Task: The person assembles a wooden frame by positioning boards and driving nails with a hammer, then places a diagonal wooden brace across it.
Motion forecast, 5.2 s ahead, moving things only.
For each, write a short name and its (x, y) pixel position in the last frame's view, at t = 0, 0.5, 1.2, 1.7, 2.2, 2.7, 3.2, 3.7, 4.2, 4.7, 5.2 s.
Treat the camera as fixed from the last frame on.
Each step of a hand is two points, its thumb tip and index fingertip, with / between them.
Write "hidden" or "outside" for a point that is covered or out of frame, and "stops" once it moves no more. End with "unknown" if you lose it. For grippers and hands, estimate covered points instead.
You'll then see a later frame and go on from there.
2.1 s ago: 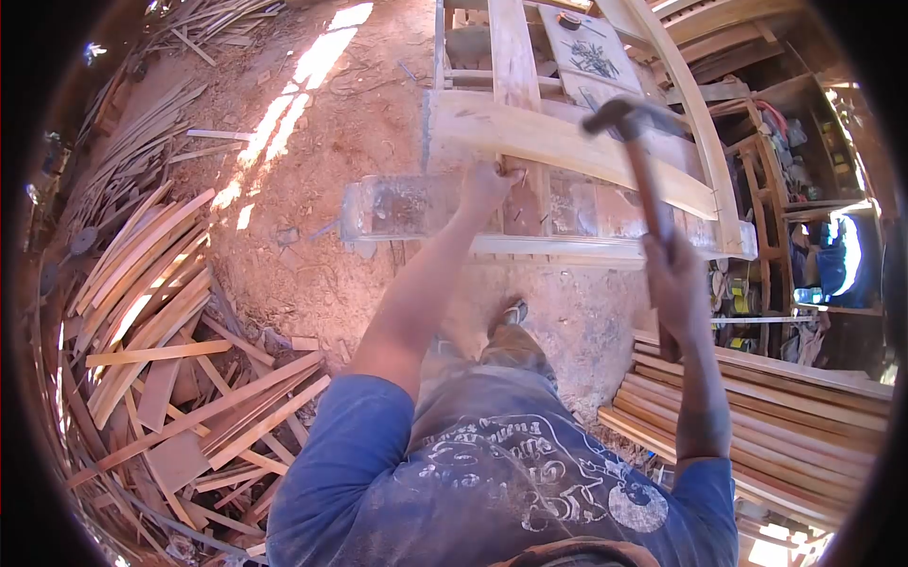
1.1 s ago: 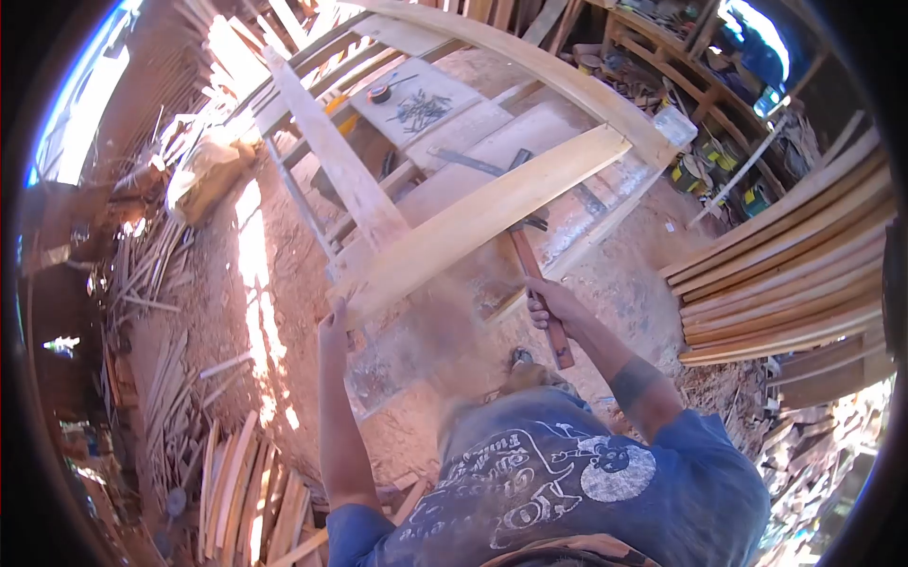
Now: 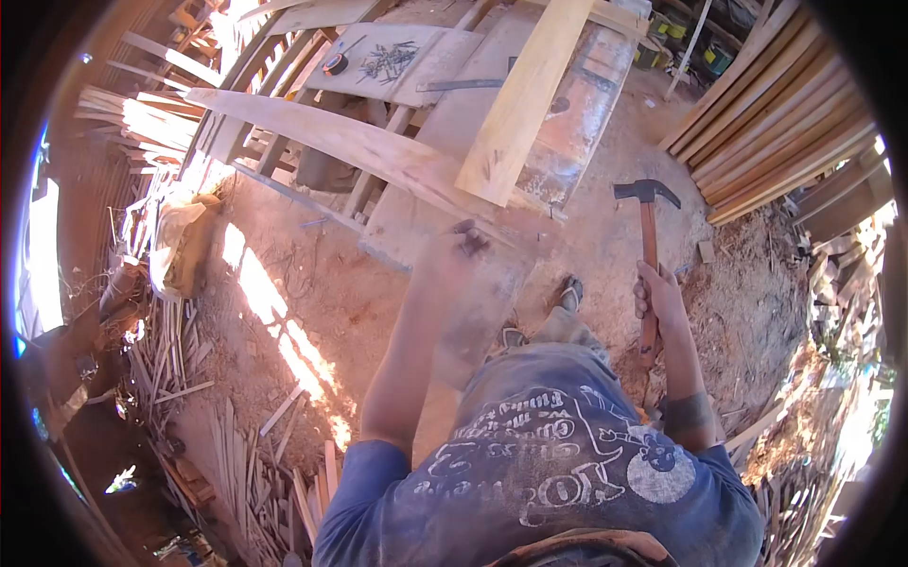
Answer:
claw hammer with wooden handle: (650, 248) (635, 238) (642, 247) (637, 263) (602, 220) (586, 207) (681, 162) (793, 226) (572, 246) stops
left hand: (459, 226)/(471, 224) (467, 203)/(485, 201) (494, 169)/(490, 172) (501, 181)/(495, 175) (489, 185)/(501, 178) (491, 184)/(501, 176) (520, 127)/(493, 132) (521, 124)/(495, 132) (473, 119)/(466, 122) (474, 154)/(481, 154) (460, 173)/(457, 168)
right hand: (640, 263)/(644, 275) (627, 255)/(632, 266) (634, 264)/(636, 274) (630, 284)/(632, 295) (609, 261)/(616, 266) (594, 246)/(606, 252) (632, 215)/(626, 219) (733, 222)/(705, 205) (579, 273)/(584, 280) (573, 276)/(581, 285) (572, 278)/(578, 287)

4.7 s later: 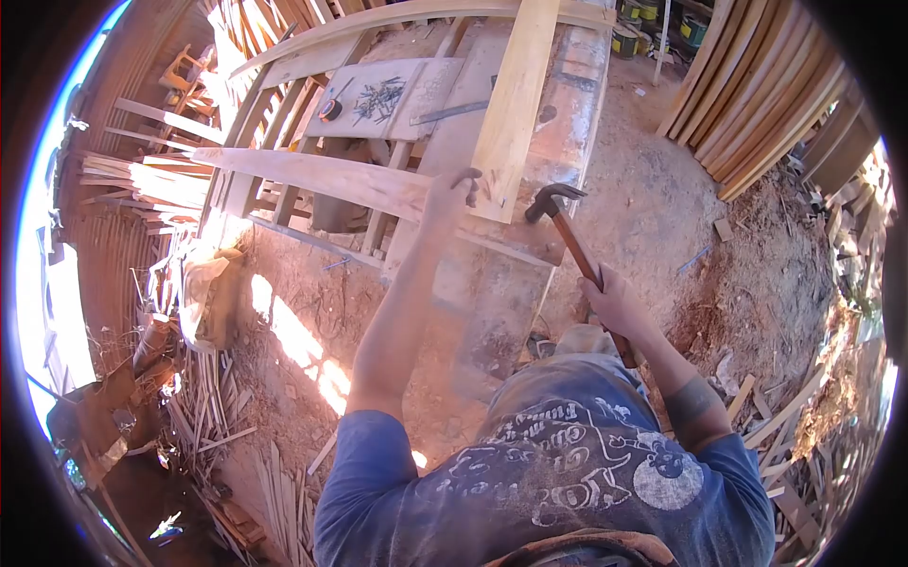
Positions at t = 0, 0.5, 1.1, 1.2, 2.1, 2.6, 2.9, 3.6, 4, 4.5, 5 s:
claw hammer with wooden handle: (579, 255) (579, 256) (581, 250) (582, 249) (497, 152) (503, 85) (520, 194) (511, 8) (502, 95) (504, 128) (474, 194)
left hand: (471, 179)/(477, 178) (461, 199)/(457, 194) (464, 191)/(462, 191) (466, 189)/(464, 190) (461, 195)/(460, 191) (457, 197)/(463, 188) (457, 197)/(464, 189) (505, 146)/(514, 147) (501, 147)/(504, 141) (503, 147)/(514, 143) (510, 148)/(512, 143)
right hand: (584, 280)/(594, 287) (583, 281)/(591, 289) (586, 278)/(596, 282) (589, 276)/(598, 281) (525, 194)/(547, 197) (511, 146)/(532, 147) (532, 221)/(549, 216) (507, 73)/(515, 87) (513, 134)/(526, 148) (511, 168)/(532, 173) (501, 206)/(520, 198)

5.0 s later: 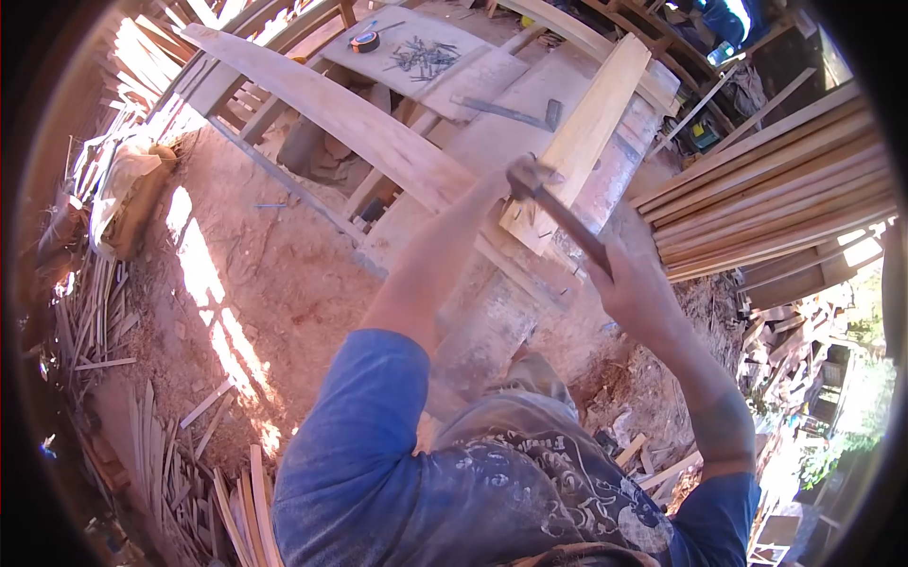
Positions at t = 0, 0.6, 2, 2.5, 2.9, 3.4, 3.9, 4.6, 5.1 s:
claw hammer with wooden handle: (572, 230) (666, 206) (657, 362) (666, 304) (692, 257) (687, 139) (496, 78) (500, 90) (500, 90)
short wide yellowish board: (587, 130) (581, 138) (581, 131) (581, 131) (581, 131) (581, 131) (581, 131) (605, 106) (625, 89)
long pale wooden rail: (355, 120) (355, 120) (356, 127) (366, 127) (390, 136) (402, 138) (385, 114) (393, 112) (344, 120)
left hand: (562, 181)/(554, 173) (561, 185)/(543, 172) (491, 204)/(489, 206) (514, 227)/(517, 232) (505, 225)/(515, 230) (528, 258)/(521, 253) (537, 293)/(524, 288) (521, 259)/(502, 270) (492, 223)/(447, 231)
right hand: (600, 258)/(615, 258) (668, 239)/(667, 255) (654, 372)/(647, 381) (668, 322)/(661, 331) (701, 271)/(699, 280) (707, 161)/(707, 160) (531, 75)/(528, 65) (609, 66)/(616, 67) (664, 69)/(670, 89)

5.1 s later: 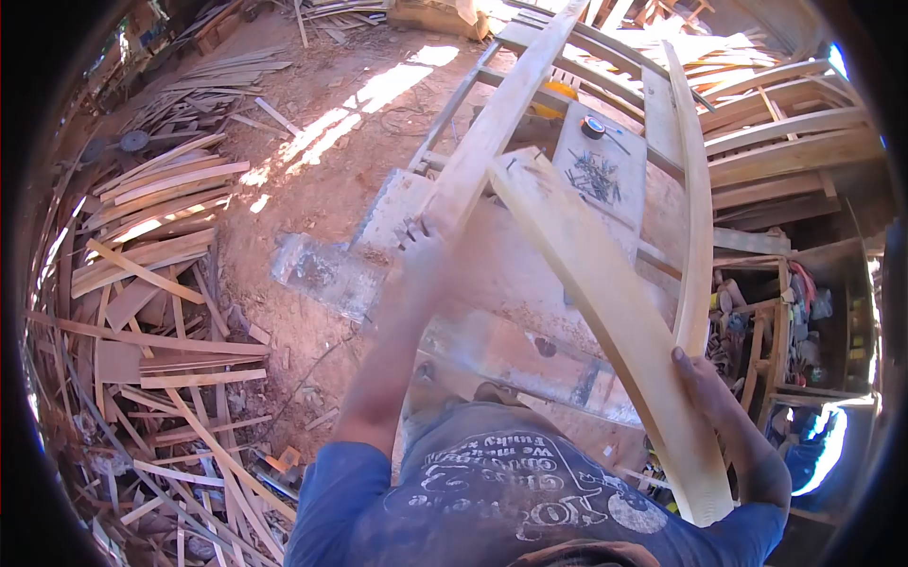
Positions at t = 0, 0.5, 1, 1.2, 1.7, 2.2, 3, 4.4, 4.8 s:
claw hammer with wooden handle: (593, 250) (593, 250) (593, 250) (593, 250) (593, 250) (593, 250) (587, 242) (698, 453) (707, 452)
short wide yellowish board: (621, 315) (612, 222) (565, 107) (650, 122) (604, 370) (596, 396) (587, 389) (647, 407) (645, 405)
long pale wooden rail: (497, 120) (472, 116) (480, 120) stops
long pale wooden rail: (697, 191) (697, 191) (721, 254) (714, 261) (729, 306) (738, 313) (749, 370) stops
left hand: (441, 257)/(419, 216) (455, 207)/(439, 170) (593, 177)/(541, 117) (615, 252)/(592, 182) (568, 392)/(586, 363) (582, 402)/(600, 384) (558, 391)/(576, 363) (674, 438)/(694, 430) (678, 434)/(692, 430)
right hand: (675, 349)/(664, 382) (645, 226)/(608, 254) (674, 286)/(691, 275) (660, 345)/(693, 328) (703, 363)/(718, 342) (709, 352)/(721, 329) (602, 272)/(610, 265) (697, 459)/(691, 462) (708, 455)/(700, 462)

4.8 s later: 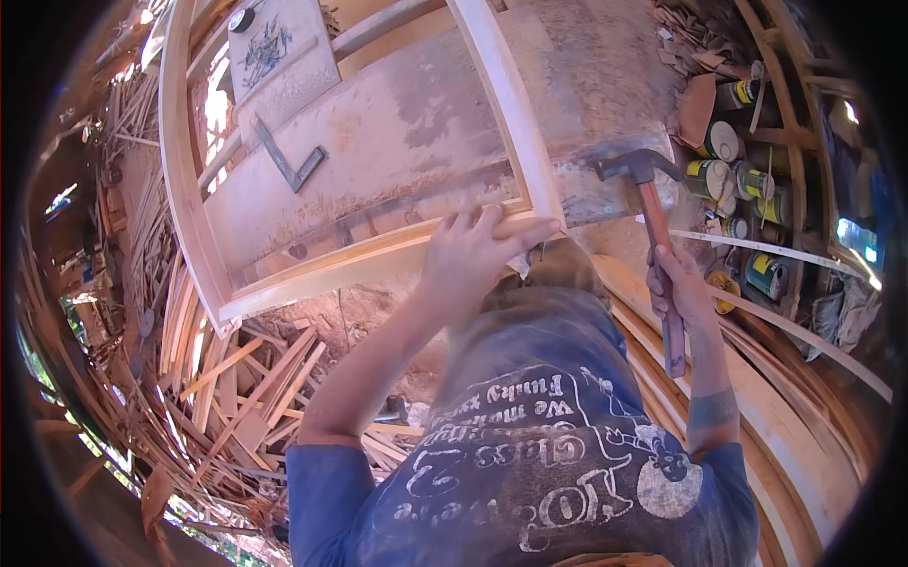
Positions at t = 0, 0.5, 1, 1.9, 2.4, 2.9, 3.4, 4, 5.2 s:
claw hammer with wooden handle: (658, 238) (666, 233) (658, 230) (644, 236) (623, 243) (630, 245) (620, 244) (654, 247) (621, 264)
short wide yellowish board: (376, 257) (382, 259) (382, 257) (394, 250) (397, 248) (391, 252) (395, 248) (414, 247) (386, 258)
left hand: (512, 250)/(543, 228) (527, 244)/(516, 172) (525, 245)/(523, 183) (524, 241)/(521, 181) (524, 245)/(524, 183) (531, 245)/(512, 183) (527, 245)/(519, 172) (529, 245)/(539, 173) (515, 250)/(518, 178)
right hand: (659, 247)/(654, 262) (665, 249)/(662, 261) (658, 243)/(653, 260) (642, 246)/(638, 263) (622, 258)/(621, 274) (627, 256)/(625, 271) (615, 261)/(609, 264) (649, 264)/(645, 274) (614, 284)/(612, 285)

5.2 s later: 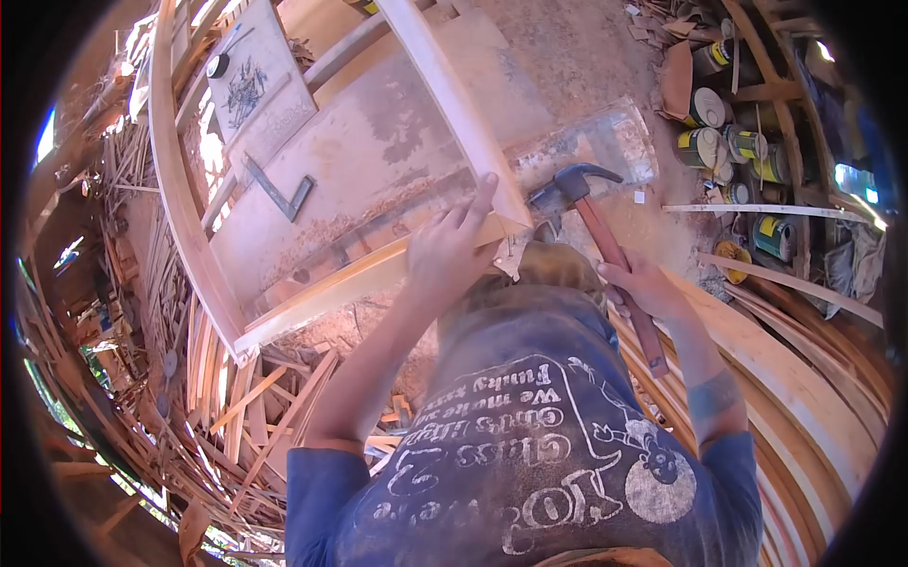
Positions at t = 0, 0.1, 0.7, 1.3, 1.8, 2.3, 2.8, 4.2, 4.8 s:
claw hammer with wooden handle: (606, 245) (606, 242) (686, 235) (752, 233) (695, 229) (577, 263) (572, 258) (642, 251) (762, 222)
short wide yellowish board: (372, 271) (368, 274) (369, 274) (364, 277) (366, 280) (359, 285) stops
left hand: (495, 246)/(483, 177) (474, 248)/(459, 185) (439, 264)/(422, 243) (439, 268)/(420, 241) (435, 271)/(417, 238) (429, 270)/(415, 241) stops
right hand: (601, 266)/(600, 268) (607, 262)/(606, 264) (678, 258)/(680, 240) (727, 232)/(727, 237) (659, 248)/(665, 238) (561, 295)/(570, 277) (560, 296)/(573, 289) (626, 280)/(637, 278) (739, 225)/(741, 218)

